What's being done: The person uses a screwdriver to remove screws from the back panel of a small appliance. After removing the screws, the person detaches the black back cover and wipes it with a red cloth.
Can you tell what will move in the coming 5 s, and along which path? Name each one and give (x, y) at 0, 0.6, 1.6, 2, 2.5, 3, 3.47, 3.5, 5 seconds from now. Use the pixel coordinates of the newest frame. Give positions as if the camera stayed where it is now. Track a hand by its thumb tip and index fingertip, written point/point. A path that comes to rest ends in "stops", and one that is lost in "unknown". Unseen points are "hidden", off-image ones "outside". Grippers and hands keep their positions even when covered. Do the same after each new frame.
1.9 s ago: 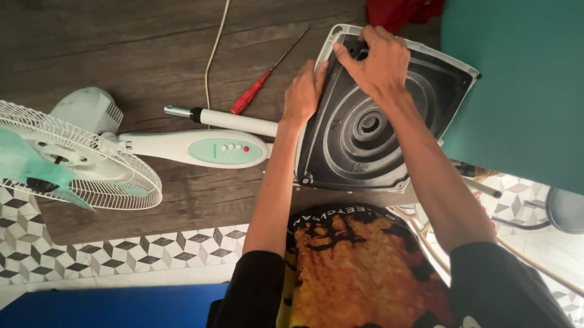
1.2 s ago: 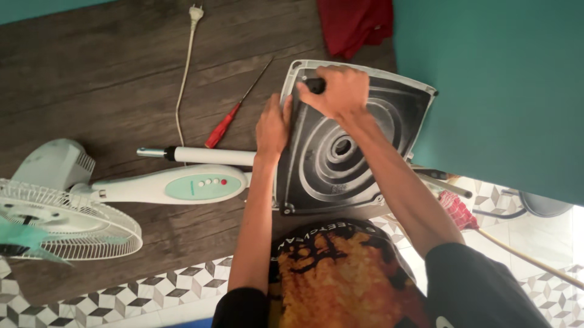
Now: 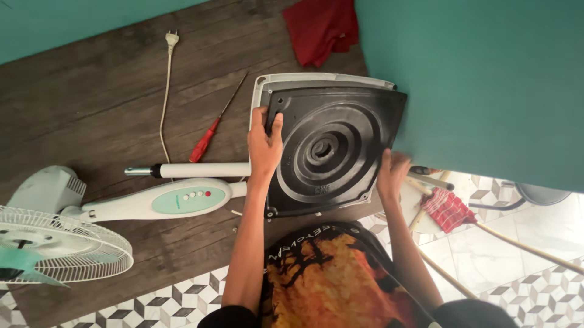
black square base cover plate: (328, 149) (329, 146) (321, 129) (323, 133) (320, 143) (321, 146) (319, 148) (319, 148) (319, 108)
left hand: (279, 115)/(273, 114) (283, 114)/(274, 113) (273, 111)/(264, 110) (270, 115)/(262, 112) (270, 128)/(256, 133) (266, 128)/(255, 133) (259, 133)/(249, 136) (259, 134)/(249, 136) (285, 66)/(274, 67)
right hand: (385, 149)/(396, 147) (376, 147)/(385, 154) (365, 121)/(379, 132) (367, 128)/(381, 138) (389, 132)/(380, 137) (382, 133)/(379, 145) (384, 137)/(376, 151) (384, 137)/(375, 150) (279, 168)/(295, 139)

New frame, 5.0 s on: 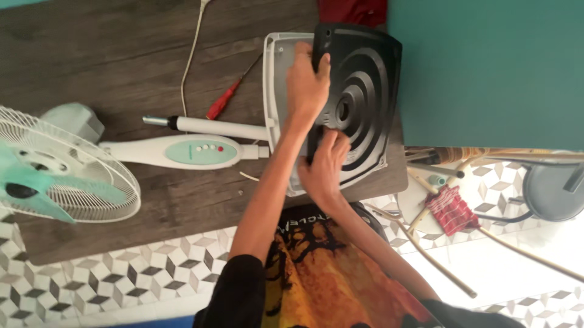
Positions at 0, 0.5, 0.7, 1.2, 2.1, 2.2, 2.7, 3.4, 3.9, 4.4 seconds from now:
black square base cover plate: (356, 102) (370, 81) (362, 83) (400, 99) (441, 92) (435, 85) (378, 74) (203, 153) (208, 235) (200, 221)
white plastic fan base housing: (285, 105) (319, 108) (317, 111) (333, 111) (314, 96) (309, 96) (275, 82) stops
left hand: (328, 56)/(316, 56) (315, 136)/(276, 105) (308, 135)/(276, 107) (319, 133)/(287, 100) (269, 106)/(249, 79) (271, 103)/(248, 81) (245, 99)/(234, 85) (137, 204)/(145, 200) (151, 280)/(157, 274) (150, 254)/(158, 252)
right hand: (306, 158)/(328, 130) (351, 143)/(366, 113) (355, 144)/(371, 112) (402, 137)/(415, 102) (462, 137)/(474, 98) (456, 138)/(469, 96) (416, 137)/(426, 98) (284, 177)/(275, 140) (273, 216)/(261, 204) (255, 209)/(248, 206)

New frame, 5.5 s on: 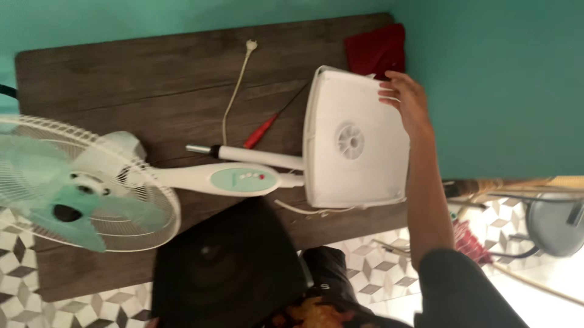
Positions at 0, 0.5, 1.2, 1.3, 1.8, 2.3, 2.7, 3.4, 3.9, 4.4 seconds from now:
black square base cover plate: (224, 269) (227, 270) (228, 272) (226, 266) (231, 227) (215, 227) (207, 233) (207, 243) (213, 229) (221, 241)
plain red cloth: (376, 51) (376, 54) (393, 8) (365, 45) (190, 275) (158, 259) (277, 221) (234, 234) (175, 256) (251, 185)
left hand: (172, 283)/(183, 278) (153, 282)/(161, 278) (158, 317)/(163, 305) (152, 313)/(155, 302) (168, 272)/(185, 261) (144, 273)/(173, 254) (172, 267)/(189, 257) (170, 279)/(184, 266) (182, 272)/(179, 258) (190, 274)/(185, 265)
right hand: (397, 81)/(388, 76) (372, 62)/(370, 57) (415, 12)/(409, 6) (390, 70)/(382, 67) (186, 309)/(180, 286) (146, 274)/(139, 251) (261, 216)/(265, 201) (223, 224)/(231, 214) (169, 280)/(159, 264) (241, 184)/(239, 171)

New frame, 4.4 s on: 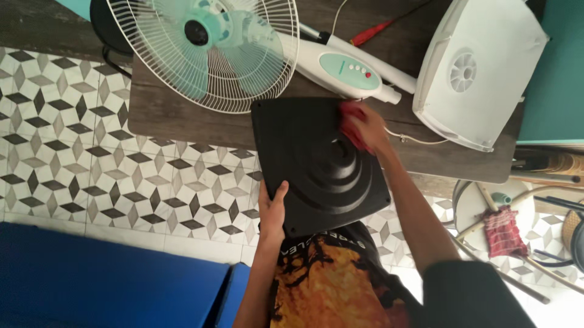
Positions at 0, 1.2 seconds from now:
plain red cloth: (353, 123) (277, 118)
left hand: (284, 184)/(275, 174) (268, 168)/(274, 158)
right hand: (350, 117)/(351, 104) (283, 137)/(272, 124)

